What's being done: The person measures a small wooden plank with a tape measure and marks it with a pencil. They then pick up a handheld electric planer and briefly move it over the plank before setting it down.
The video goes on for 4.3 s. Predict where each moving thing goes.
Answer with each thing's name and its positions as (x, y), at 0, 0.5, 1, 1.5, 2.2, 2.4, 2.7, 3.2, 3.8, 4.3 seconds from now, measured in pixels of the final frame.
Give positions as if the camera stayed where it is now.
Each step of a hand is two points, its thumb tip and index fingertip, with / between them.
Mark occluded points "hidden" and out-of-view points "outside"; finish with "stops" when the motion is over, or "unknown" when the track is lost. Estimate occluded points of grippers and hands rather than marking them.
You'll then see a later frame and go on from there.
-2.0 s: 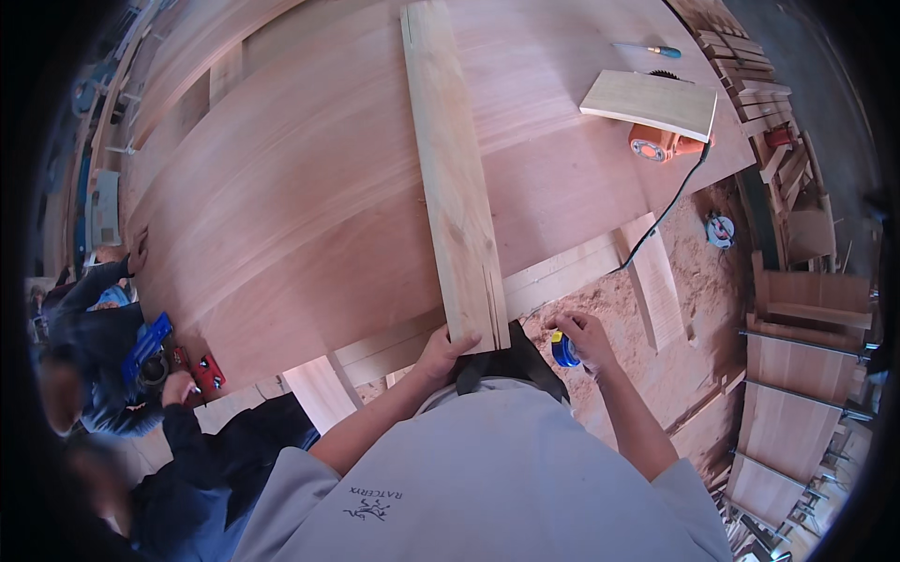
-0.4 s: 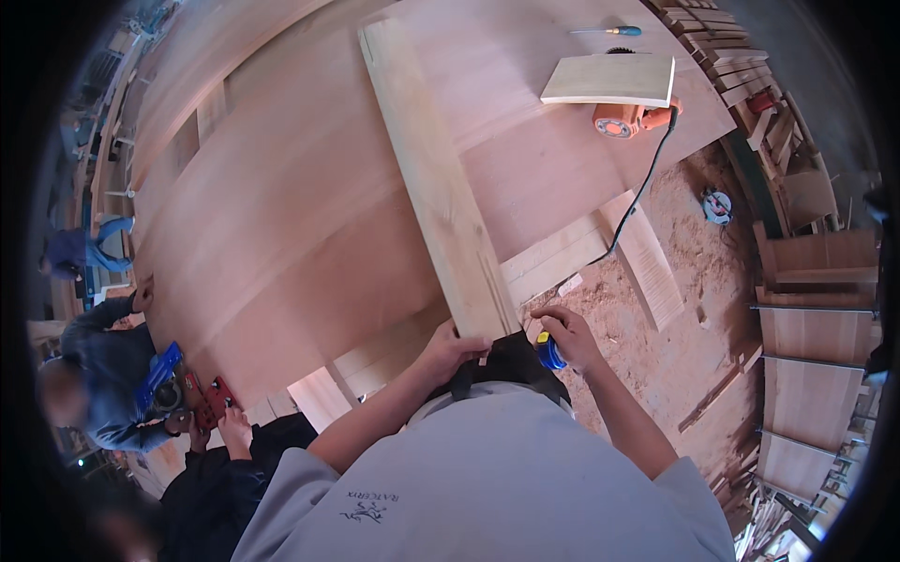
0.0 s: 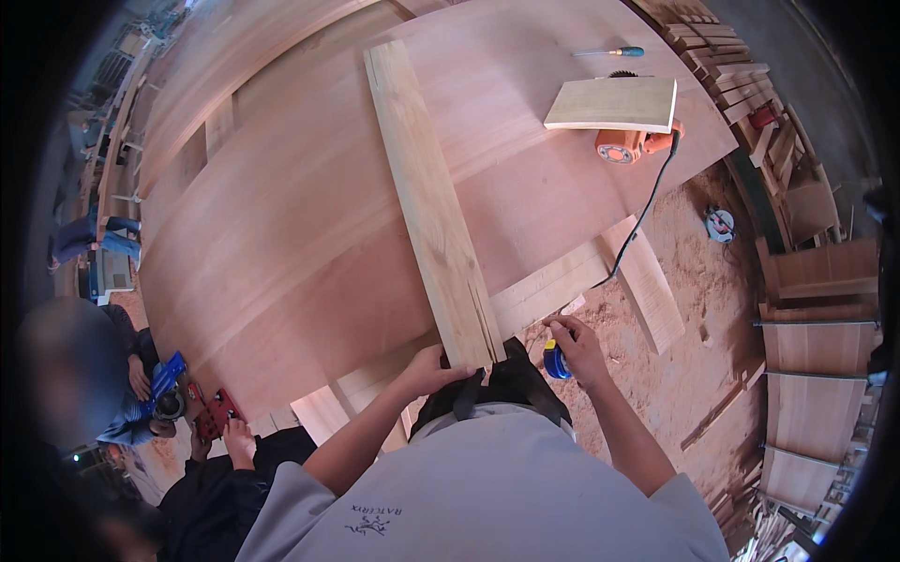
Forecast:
long pale wooden plank: (433, 208) (430, 189) (438, 193) (479, 220) (441, 210) stops
blue and yellow tape measure: (557, 361) (489, 357) (518, 297) (552, 288) (516, 276) (435, 275) (377, 258) (316, 223) (305, 228) (311, 237)
left hand: (475, 370)/(463, 358) (463, 334)/(490, 327) (471, 301)/(437, 271) (531, 346)/(527, 319) (470, 260)/(486, 246) (418, 242)/(442, 227) (378, 240)/(381, 234) (325, 215)/(329, 215) (311, 191)/(316, 203) (319, 200)/(319, 218)
right hand: (554, 325)/(547, 325) (487, 334)/(479, 321) (497, 274)/(511, 257) (532, 265)/(551, 263) (507, 238)/(502, 237) (421, 240)/(417, 228) (394, 251)/(393, 241) (346, 163)/(355, 163) (343, 144)/(352, 147) (350, 146)/(351, 132)

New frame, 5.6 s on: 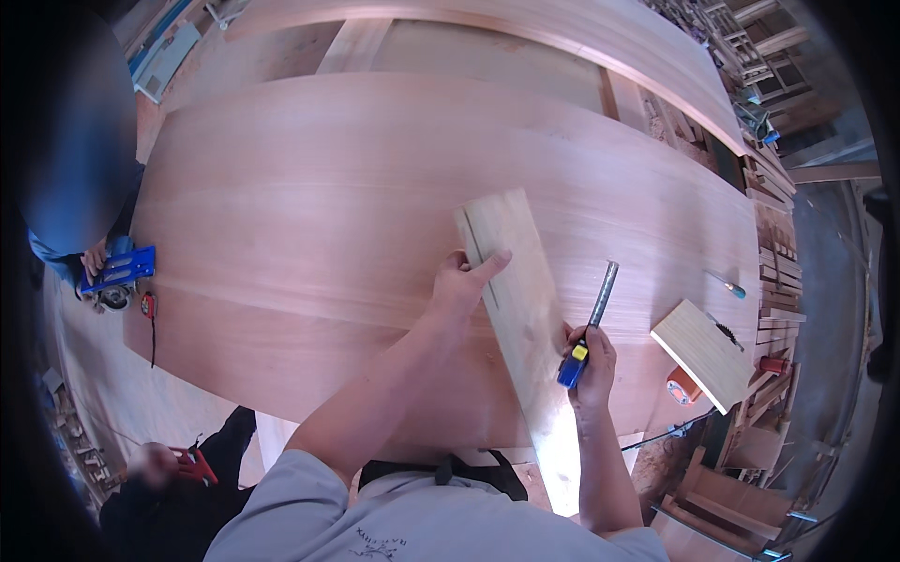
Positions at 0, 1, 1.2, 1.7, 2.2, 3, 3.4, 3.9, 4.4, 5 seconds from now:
long pale wooden plank: (529, 334) (604, 480) (617, 494) (602, 516) (592, 524) (584, 527) (589, 526) (587, 521) stops
blue and yellow tape measure: (572, 367) outside outside outside outside outside outside outside stops
left hand: (505, 253)/(492, 254) (606, 553)/(616, 511) outside/(619, 530) outside/(600, 558) outside outside outside stops
right hand: (593, 327)/(575, 336) outside/(701, 561) outside outside outside outside outside outside stops

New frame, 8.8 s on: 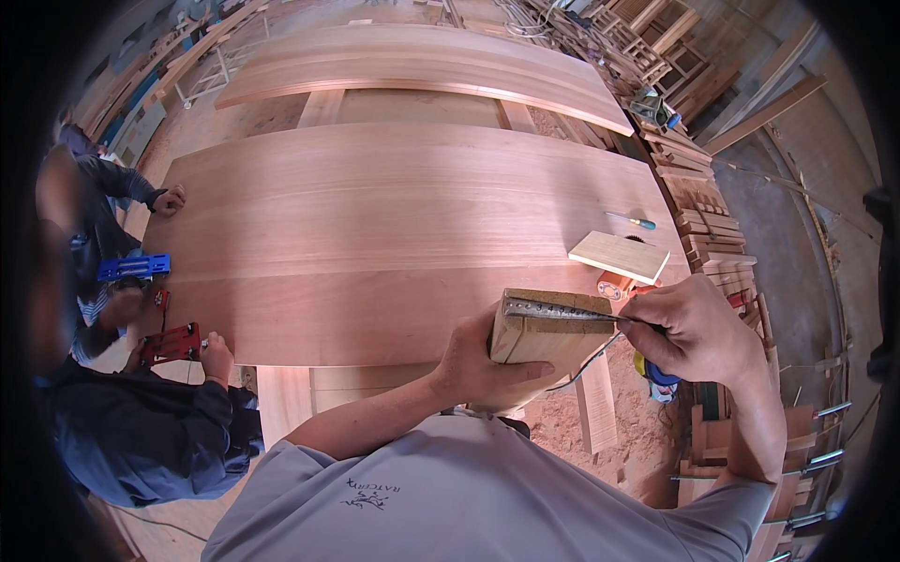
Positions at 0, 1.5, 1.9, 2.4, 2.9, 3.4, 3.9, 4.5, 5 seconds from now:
long pale wooden plank: hidden (547, 346) (546, 342) (508, 327) (464, 348) (446, 345) (450, 359) stops
blue and yellow tape measure: (658, 371) (658, 374) (647, 351) (599, 340) (536, 356) (533, 341) (525, 335) (537, 346) (537, 351)
right hand: (629, 331)/(635, 330) (632, 334)/(637, 332) (619, 309)/(626, 302) (576, 300)/(579, 296) (517, 321)/(520, 315) (511, 310)/(515, 306) (495, 307)/(500, 301) (506, 321)/(509, 314) (511, 328)/(515, 322)

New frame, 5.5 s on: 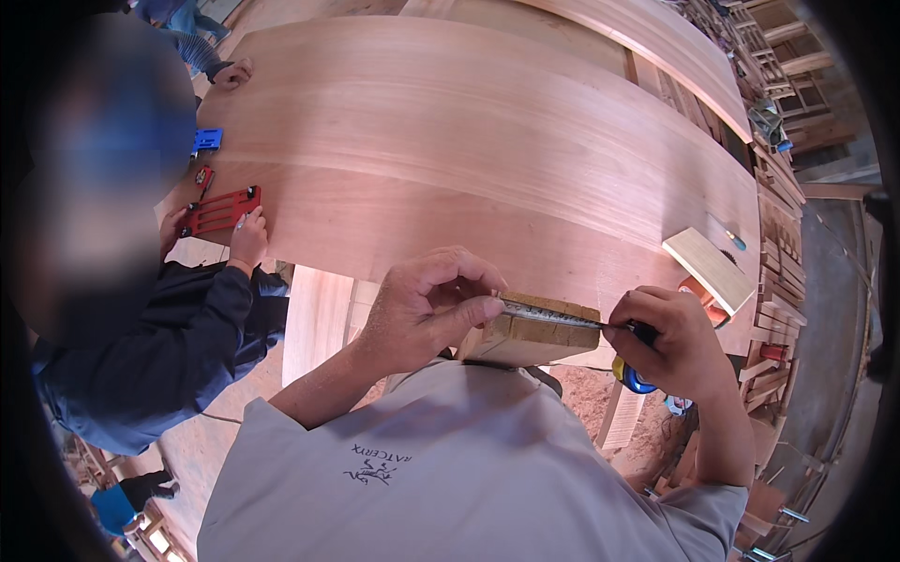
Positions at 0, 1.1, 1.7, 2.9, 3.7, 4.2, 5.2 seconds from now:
left hand: (493, 307)/(498, 290) (491, 297)/(501, 288) (497, 306)/(503, 294) (486, 295)/(487, 287) (482, 301)/(482, 296) stops

